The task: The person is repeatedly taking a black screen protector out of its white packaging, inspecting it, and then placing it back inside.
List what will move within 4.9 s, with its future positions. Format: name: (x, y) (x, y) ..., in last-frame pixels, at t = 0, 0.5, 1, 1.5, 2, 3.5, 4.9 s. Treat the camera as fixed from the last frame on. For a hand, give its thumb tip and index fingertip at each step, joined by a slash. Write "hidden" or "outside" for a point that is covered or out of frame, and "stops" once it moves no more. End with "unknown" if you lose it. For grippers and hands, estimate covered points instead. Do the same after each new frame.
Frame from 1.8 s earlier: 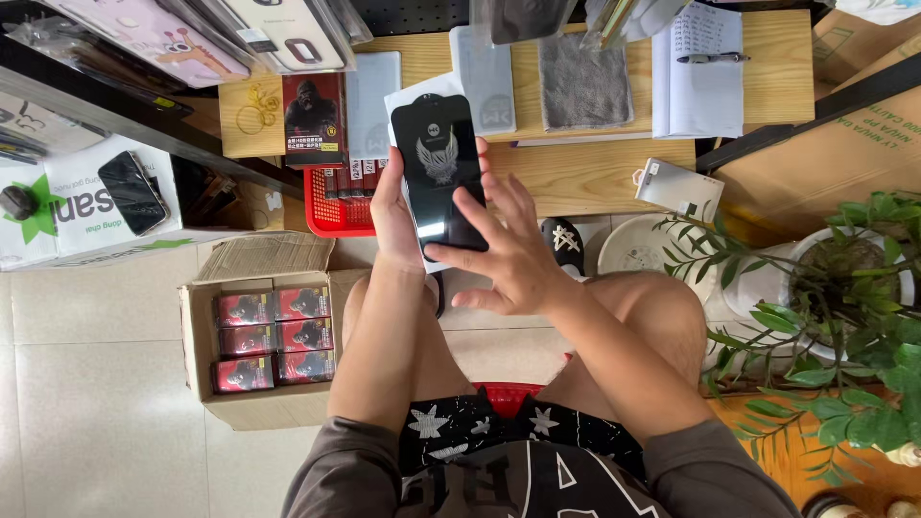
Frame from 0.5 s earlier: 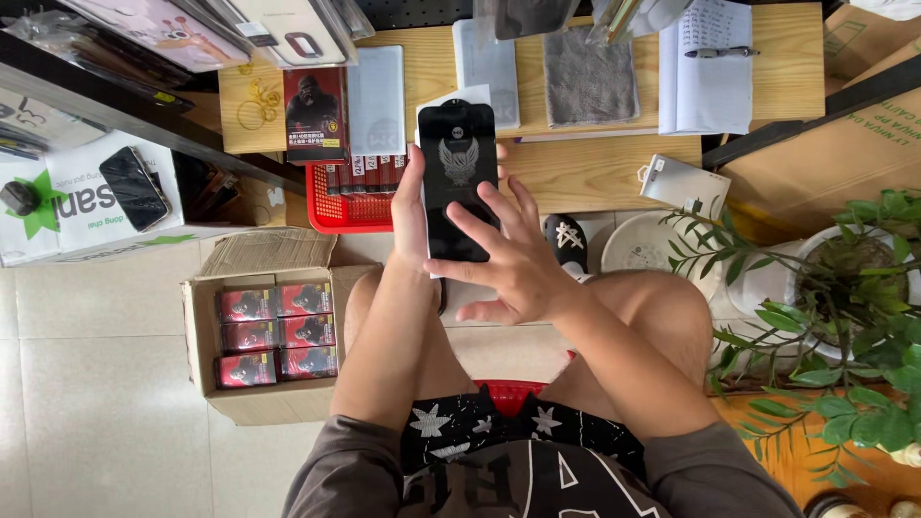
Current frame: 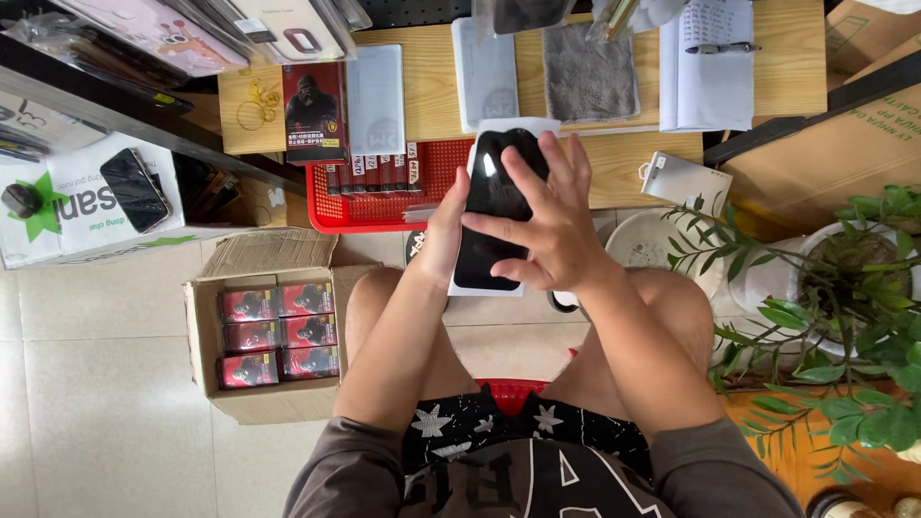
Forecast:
black screen protector: (498, 210) (518, 229) (511, 221) (499, 208) (500, 211) (450, 171) (445, 173)
white paper sleeve: (498, 209) (516, 227) (510, 218) (499, 207) (502, 207) (449, 168) (463, 207)
left hand: (460, 152)/(540, 156) (494, 192)/(543, 211) (483, 186)/(519, 163) (457, 177)/(530, 169) (487, 151)/(500, 156) (413, 142)/(446, 128) (400, 149)/(473, 133)
right hand: (492, 278)/(461, 222) (546, 225)/(525, 154) (523, 221)/(516, 148) (544, 207)/(550, 127) (536, 224)/(535, 138) (496, 284)/(483, 237) (462, 294)/(444, 248)

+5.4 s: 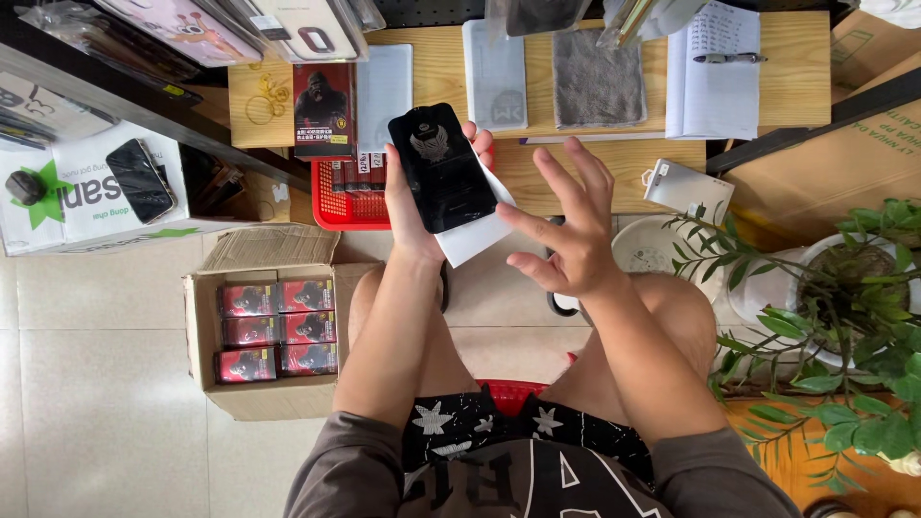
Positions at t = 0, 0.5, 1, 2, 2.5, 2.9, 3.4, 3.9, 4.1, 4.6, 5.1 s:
black screen protector: (443, 168) (454, 171) (468, 171) (517, 183) (548, 204) (558, 192) (589, 206) (574, 204) stops
white paper sleeve: (462, 204) (470, 205) (459, 197) (505, 205) (528, 199) (528, 198) (496, 190) stops
left hand: (395, 143)/(473, 128) (401, 145)/(482, 133) (437, 141)/(454, 120) (542, 259)/(502, 115) (556, 284)/(539, 136) (558, 269)/(530, 137) (522, 192)/(505, 123) (530, 196)/(507, 128) (532, 195)/(508, 129) (524, 192)/(502, 133) (518, 185)/(495, 128)
right hand: (512, 261)/(496, 213) (488, 289)/(471, 239) (494, 294)/(466, 247) (557, 253)/(520, 192) (605, 211)/(578, 133) (568, 204)/(571, 123) (674, 168)/(582, 121) (649, 159)/(562, 123) (650, 157)/(561, 123) stops

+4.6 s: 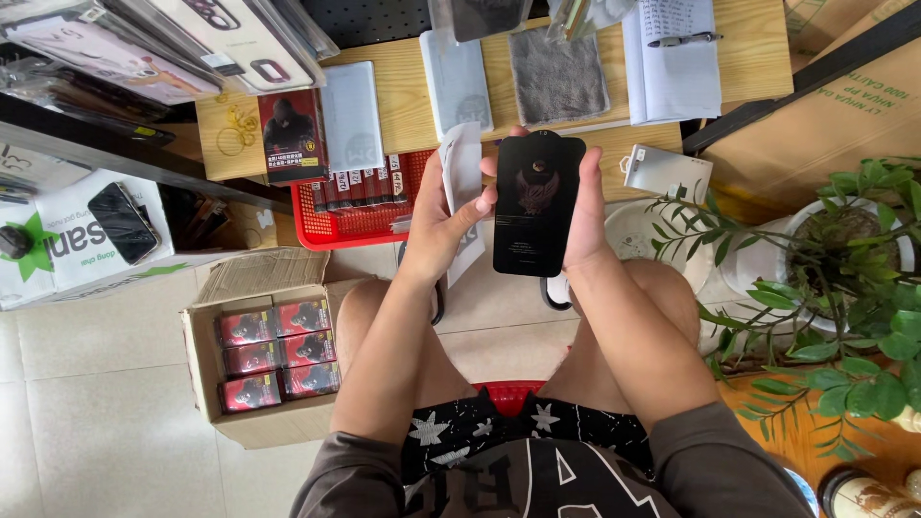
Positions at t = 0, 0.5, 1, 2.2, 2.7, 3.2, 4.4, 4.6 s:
black screen protector: (535, 203) (534, 201) (534, 198) (482, 215) (481, 214) (479, 208) (518, 242) (516, 243)
white paper sleeve: (462, 199) (461, 196) (461, 196) (473, 229) (472, 229) (471, 227) (504, 248) (502, 249)
left hand: (489, 198)/(463, 142) (483, 192)/(455, 138) (497, 188)/(470, 135) (441, 185)/(510, 178) (440, 184)/(508, 183) (438, 180)/(501, 173) (495, 205)/(541, 205) (497, 208)/(538, 204)
right hand: (601, 152)/(513, 131) (597, 148)/(509, 130) (588, 136)/(512, 120) (526, 199)/(526, 161) (525, 197)/(524, 159) (520, 187)/(520, 147) (562, 185)/(514, 153) (556, 186)/(504, 157)

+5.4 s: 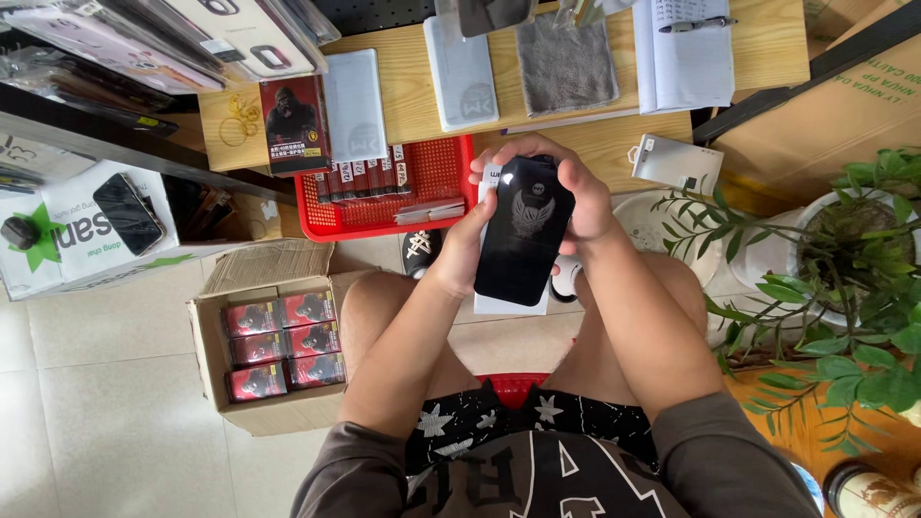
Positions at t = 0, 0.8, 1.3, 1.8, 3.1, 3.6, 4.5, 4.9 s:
black screen protector: (522, 230) (631, 161) (604, 175) (583, 177) (486, 166) hidden hidden hidden
white paper sleeve: (509, 240) (492, 263) (497, 290) (512, 301) (487, 238) (492, 216) (482, 161) (486, 153)
left hand: (497, 186)/(544, 185) (511, 203)/(511, 210) (535, 246)/(535, 244) (549, 254)/(557, 250) (491, 181)/(490, 183) (509, 191)/(495, 169) (448, 159)/(423, 151) (480, 163)/(429, 137)
right hand: (565, 163)/(497, 158) (743, 84)/(642, 64) (665, 77)/(576, 97) (637, 79)/(549, 101) (509, 155)/(485, 147) (504, 173)/(498, 146) (513, 175)/(517, 168) (499, 162)/(540, 143)

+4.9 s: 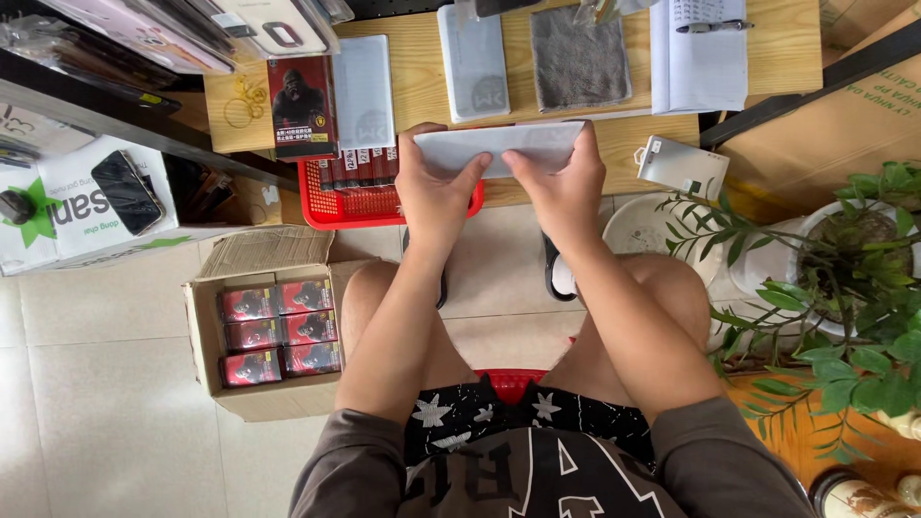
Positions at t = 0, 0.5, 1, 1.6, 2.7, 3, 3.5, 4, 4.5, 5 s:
white paper sleeve: (498, 148) (502, 151) (498, 141) (494, 137) (504, 146) (503, 145) (499, 133) (491, 134) (490, 107) (457, 67)
left hand: (492, 158)/(441, 130) (487, 161)/(440, 148) (446, 154)/(436, 143) (443, 146)/(434, 128) (494, 160)/(446, 157) (491, 155)/(444, 160) (444, 144)/(441, 135) (436, 141)/(428, 127) (426, 133)/(413, 111) (442, 140)/(440, 125)
right hand: (511, 158)/(553, 140) (501, 158)/(555, 155) (538, 143)/(551, 135) (535, 138)/(544, 128) (498, 157)/(557, 148) (503, 159)/(558, 154) (537, 136)/(544, 134) (530, 140)/(535, 134) (499, 140)/(494, 124) (481, 117)/(471, 96)

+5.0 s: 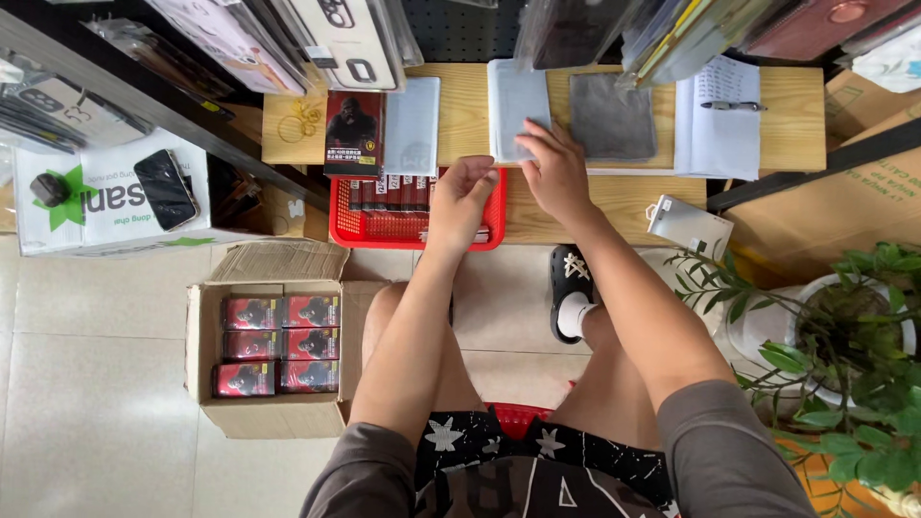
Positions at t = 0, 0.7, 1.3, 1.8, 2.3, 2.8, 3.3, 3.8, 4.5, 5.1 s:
white paper sleeve: (412, 127) (412, 127) (410, 128) (433, 167) (483, 206) (575, 138) (520, 216) (526, 227) (525, 202) (554, 245)
black screen protector: hidden hidden hidden hidden hidden hidden hidden hidden (529, 132) (576, 180)
left hand: (493, 174)/(491, 161) (497, 181)/(497, 171) (415, 166)/(413, 186) (444, 194)/(439, 200) (484, 269)/(481, 266) (563, 210)/(555, 184) (524, 194)/(547, 176) (506, 192)/(574, 209) (501, 166)/(570, 180) (540, 195)/(597, 217)
right hand: (523, 159)/(517, 139) (518, 162)/(512, 136) (582, 160)/(581, 145) (610, 325)/(612, 312) (628, 321)/(640, 294) (588, 193)/(584, 203) (534, 244)/(528, 248) (527, 255)/(524, 277) (527, 248)/(529, 252) (606, 157)/(592, 155)

